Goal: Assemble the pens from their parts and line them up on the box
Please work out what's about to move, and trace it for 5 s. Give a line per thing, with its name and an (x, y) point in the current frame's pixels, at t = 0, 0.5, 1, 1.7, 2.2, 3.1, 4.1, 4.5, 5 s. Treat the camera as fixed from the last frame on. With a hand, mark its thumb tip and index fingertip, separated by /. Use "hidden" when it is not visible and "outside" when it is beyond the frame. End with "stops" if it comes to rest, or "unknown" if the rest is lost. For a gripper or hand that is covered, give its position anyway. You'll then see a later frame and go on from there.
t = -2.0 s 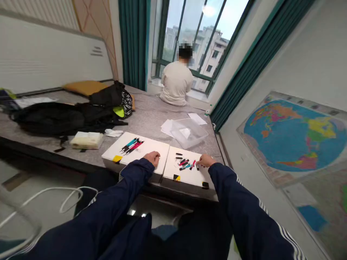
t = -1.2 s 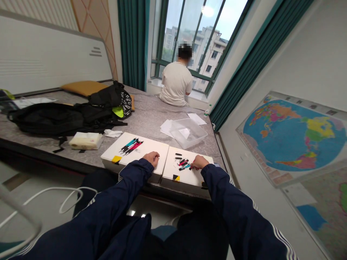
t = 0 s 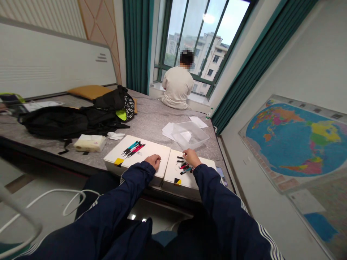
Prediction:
black pen barrel: (180, 157) (178, 157) (160, 156) (160, 157) (159, 156) (162, 157) stops
left hand: (158, 161)/(160, 160) (158, 161)/(161, 160) (160, 161)/(162, 154) (160, 160)/(163, 155) (159, 157)/(162, 155) (158, 159)/(163, 157) (158, 158)/(160, 153) stops
right hand: (184, 155)/(183, 153) (180, 156)/(180, 157) (160, 156)/(160, 156) (162, 157)/(162, 157) (161, 156)/(161, 157) (166, 158)/(165, 158) (167, 158)/(165, 161) (167, 159)/(166, 158) (166, 159)/(166, 158)

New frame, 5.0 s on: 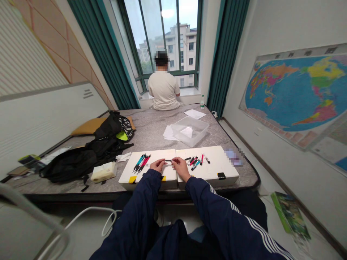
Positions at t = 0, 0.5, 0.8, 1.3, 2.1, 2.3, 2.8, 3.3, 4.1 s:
left hand: (166, 161)/(165, 159) (166, 161)/(166, 161) (166, 161)/(166, 161) (165, 160)/(165, 165) (164, 160)/(164, 167) (164, 160)/(164, 167) (164, 160)/(164, 166) (165, 161)/(165, 168) (165, 161)/(165, 170)
right hand: (172, 161)/(172, 161) (173, 159)/(173, 163) (173, 159)/(173, 165) (172, 161)/(171, 163) (171, 162)/(171, 165) stops

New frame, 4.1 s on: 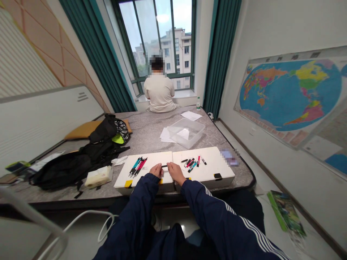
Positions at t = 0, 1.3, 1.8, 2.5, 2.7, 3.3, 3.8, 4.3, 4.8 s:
black pen barrel: (164, 166) (164, 165) (158, 165) (154, 163) stops
left hand: (162, 163)/(162, 173) (164, 166)/(163, 167) (158, 163)/(155, 165) stops
right hand: (168, 163)/(167, 170) (168, 163)/(168, 170) (165, 168)/(165, 169) (202, 158)/(202, 159) (202, 161)/(201, 163) (188, 160)/(187, 162) (185, 163)/(183, 165) (187, 163)/(185, 165) (188, 164)/(186, 166)

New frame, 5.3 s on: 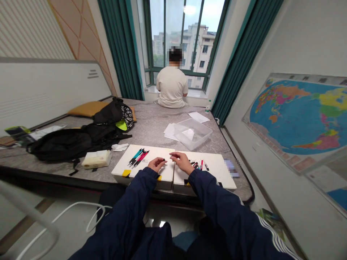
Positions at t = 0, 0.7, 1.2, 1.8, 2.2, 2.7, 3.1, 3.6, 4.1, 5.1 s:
thin pen refill: hidden hidden hidden hidden hidden (202, 169) (177, 150) (164, 154) (164, 156) (162, 157)
right hand: (172, 157)/(170, 154) (168, 161)/(166, 158) (211, 174)/(209, 174) (206, 176)/(207, 176) (205, 179)/(209, 179) (205, 177)/(205, 178) (178, 149)/(176, 146) (165, 149)/(166, 149) (164, 154)/(164, 153) (161, 160)/(162, 153)

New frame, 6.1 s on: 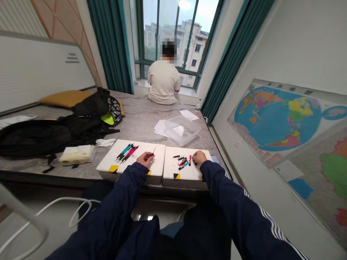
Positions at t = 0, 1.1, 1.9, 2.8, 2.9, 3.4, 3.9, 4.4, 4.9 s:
thin pen refill: (154, 151) (148, 151) (153, 150) (150, 151) (151, 155) (145, 154) (154, 156) (145, 154) (152, 155)
clear and black pen section: (194, 160) (196, 158) (199, 153) (157, 162) (157, 162) (159, 156) stops
right hand: (193, 158)/(193, 158) (194, 156)/(195, 157) (195, 146)/(193, 150) (157, 156)/(160, 151) (158, 156)/(161, 152) (163, 153)/(167, 155) (162, 152)/(166, 155) (162, 152)/(159, 159) (161, 153)/(159, 160)

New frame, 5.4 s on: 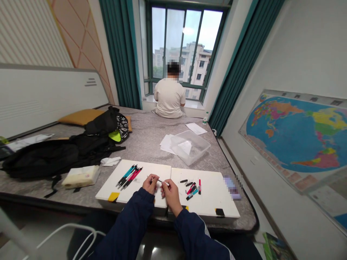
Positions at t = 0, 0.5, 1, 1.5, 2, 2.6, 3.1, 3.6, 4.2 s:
thin pen refill: (155, 179) (153, 180) (150, 178) (147, 174) (147, 172) (150, 175) (146, 176) stops
left hand: (158, 177)/(157, 180) (158, 179)/(156, 176) (151, 181)/(151, 176) (150, 179)/(154, 176) (153, 178)/(155, 175) (156, 179)/(157, 176) (152, 181)/(153, 180) stops
right hand: (163, 183)/(162, 186) (160, 183)/(161, 185) (167, 180)/(167, 176) (182, 182)/(181, 181) (188, 177)/(187, 177) (192, 178)/(191, 179) (189, 177)/(188, 178) (189, 180)/(189, 180) (197, 172)/(196, 174)

